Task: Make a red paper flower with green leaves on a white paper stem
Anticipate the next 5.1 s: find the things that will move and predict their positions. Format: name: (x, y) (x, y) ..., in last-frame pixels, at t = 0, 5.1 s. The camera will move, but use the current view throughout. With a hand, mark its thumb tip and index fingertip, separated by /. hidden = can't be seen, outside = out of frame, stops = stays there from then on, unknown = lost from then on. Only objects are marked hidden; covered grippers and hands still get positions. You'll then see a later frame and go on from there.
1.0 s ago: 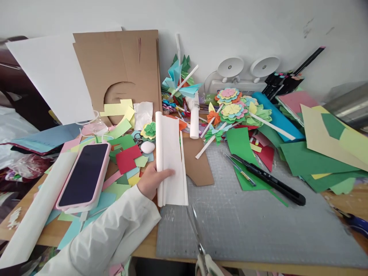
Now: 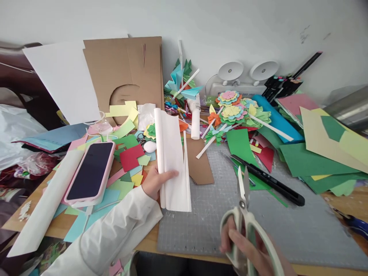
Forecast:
left hand: (180, 173)/(177, 165) (176, 180)/(182, 157)

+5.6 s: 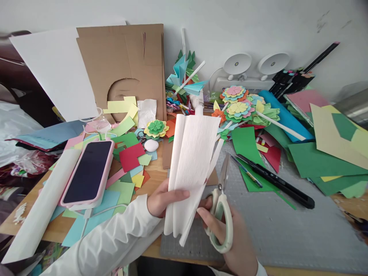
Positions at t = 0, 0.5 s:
white-handled scissors: (220, 192) (226, 186)
thin white paper stem: (202, 192) (203, 224)
left hand: (190, 194)/(202, 179) (190, 185)/(197, 183)
right hand: (198, 206)/(208, 211) (204, 199)/(213, 205)

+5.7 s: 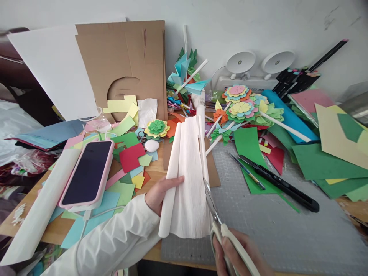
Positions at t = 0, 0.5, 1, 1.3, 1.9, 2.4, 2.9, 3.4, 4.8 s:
white-handled scissors: hidden hidden (251, 186) (245, 192) (253, 190) (248, 189) (248, 192) (252, 193) (251, 192)
partly rolled white paper sheet: (185, 180) (186, 175) (170, 180) (140, 180) (179, 102) (186, 135) (187, 121) (191, 124) (200, 121)
thin white paper stem: (205, 172) (203, 181) (203, 181) (203, 181) (203, 181) (203, 181) (203, 181) (203, 181) (202, 188)
left hand: (185, 178)/(191, 174) (182, 170)/(186, 170) (173, 170)/(171, 170) (147, 153)/(152, 166) (182, 102)/(177, 102) (191, 131)/(191, 128) (194, 116)/(190, 111) (197, 126)/(195, 119) (201, 174)/(199, 178)

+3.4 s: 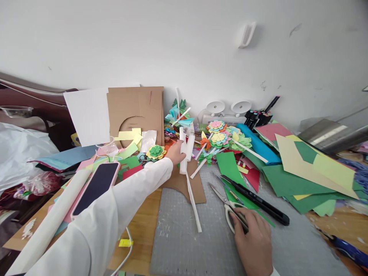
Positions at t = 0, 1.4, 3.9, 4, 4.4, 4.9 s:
white-handled scissors: (228, 204) (228, 205) (206, 179) stops
thin white paper stem: (193, 201) (191, 203) (180, 196) (180, 197) (181, 199) (180, 201)
blue hot glue gun: (351, 251) (351, 251) hidden (287, 166) (224, 200) (219, 200)
left hand: (187, 151)/(186, 146) (189, 189)/(188, 194) (181, 177)/(176, 186) (181, 177)/(176, 186) (182, 177)/(178, 188) (182, 178)/(178, 190)

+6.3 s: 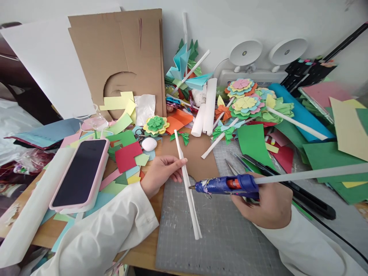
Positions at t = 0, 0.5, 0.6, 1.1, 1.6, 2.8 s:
thin white paper stem: (187, 186) (187, 184) (187, 185) (187, 183) (184, 179) (183, 179)
blue hot glue gun: (231, 186) (235, 192) (235, 194) (237, 201) (241, 206) (248, 210)
left hand: (190, 160)/(184, 172) (189, 158)/(183, 170) (189, 158)/(183, 170) (186, 155)/(180, 168) (182, 153)/(180, 165) (180, 151)/(178, 165)
right hand: (237, 184)/(240, 182) (240, 189)/(241, 186) (240, 189)/(243, 188) (243, 191)/(244, 191) (249, 193)/(248, 196) (257, 197)/(257, 200)

